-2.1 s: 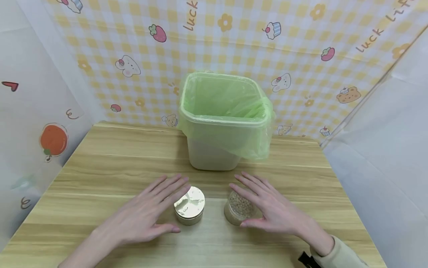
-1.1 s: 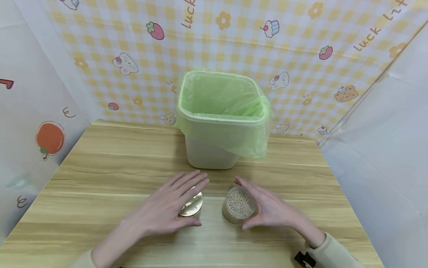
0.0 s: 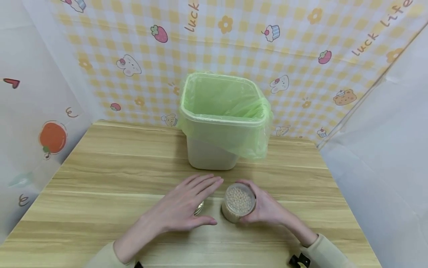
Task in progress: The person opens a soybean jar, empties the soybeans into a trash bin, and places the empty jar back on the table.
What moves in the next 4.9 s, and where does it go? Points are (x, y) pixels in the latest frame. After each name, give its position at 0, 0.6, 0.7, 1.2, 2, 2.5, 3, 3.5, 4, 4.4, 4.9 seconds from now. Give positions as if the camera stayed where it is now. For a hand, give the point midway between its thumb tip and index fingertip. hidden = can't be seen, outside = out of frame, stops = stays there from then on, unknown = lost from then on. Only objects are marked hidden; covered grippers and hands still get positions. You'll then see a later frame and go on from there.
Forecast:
clear plastic soybean jar: (238, 203) (236, 195) (235, 194) (230, 203) (233, 194) (233, 206) (229, 197) (230, 195) (230, 208) (228, 201) (230, 195)
translucent round plastic lid: (239, 199) (236, 191) (235, 190) (229, 200) (233, 190) (233, 199) (227, 194) (229, 190) (229, 201) (225, 197) (227, 192)
left hand: (217, 203) (226, 194) (227, 194) (230, 199) (229, 189) (228, 196) (228, 194) (225, 191) (227, 197) (228, 198) (227, 192)
right hand: (236, 202) (234, 194) (233, 194) (228, 202) (230, 195) (230, 205) (225, 198) (227, 197) (228, 208) (223, 203) (225, 197)

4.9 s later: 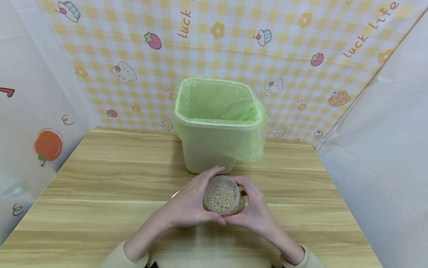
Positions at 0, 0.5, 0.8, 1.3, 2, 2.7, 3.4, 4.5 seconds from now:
clear plastic soybean jar: (225, 198) (224, 213) (222, 212) (224, 202) (226, 197) (250, 189) (269, 182) (273, 180)
translucent round plastic lid: (221, 195) (222, 206) (219, 208) (220, 198) (216, 190) (216, 186) (228, 205) (232, 225)
left hand: (222, 195) (220, 203) (222, 209) (224, 200) (219, 192) (217, 184) (228, 202) (228, 221)
right hand: (220, 201) (222, 211) (220, 213) (219, 204) (224, 200) (248, 190) (266, 183) (270, 181)

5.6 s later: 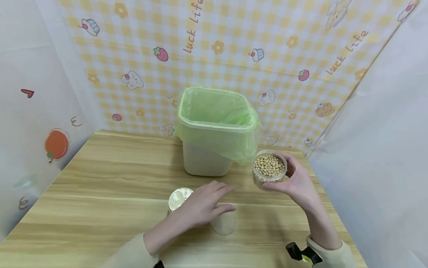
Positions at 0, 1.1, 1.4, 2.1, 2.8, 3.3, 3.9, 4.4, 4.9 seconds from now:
clear plastic soybean jar: (269, 169) (275, 135) (273, 123) (271, 98) (255, 90) (246, 88) (234, 88) stops
left hand: (232, 199) (194, 152) (185, 136) (175, 114) (178, 113) (179, 116) stops
right hand: (267, 170) (273, 133) (271, 120) (268, 95) (252, 87) (241, 84) (231, 87) stops

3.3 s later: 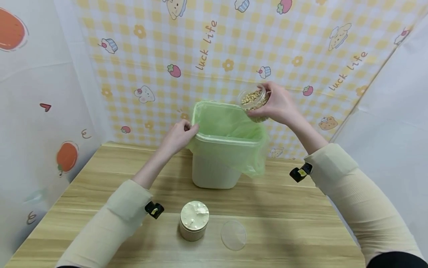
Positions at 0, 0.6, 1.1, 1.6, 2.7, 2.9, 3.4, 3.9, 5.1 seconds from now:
clear plastic soybean jar: (257, 103) (245, 102) (243, 103) (244, 103) (241, 102) stops
right hand: (252, 99) (242, 102) stops

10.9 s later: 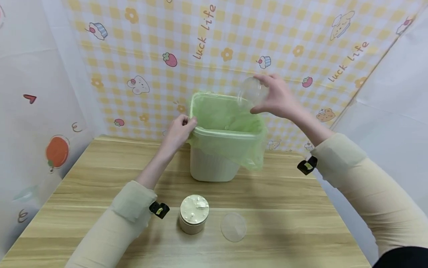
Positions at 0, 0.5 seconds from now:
clear plastic soybean jar: (253, 94) (279, 113)
right hand: (250, 92) (275, 111)

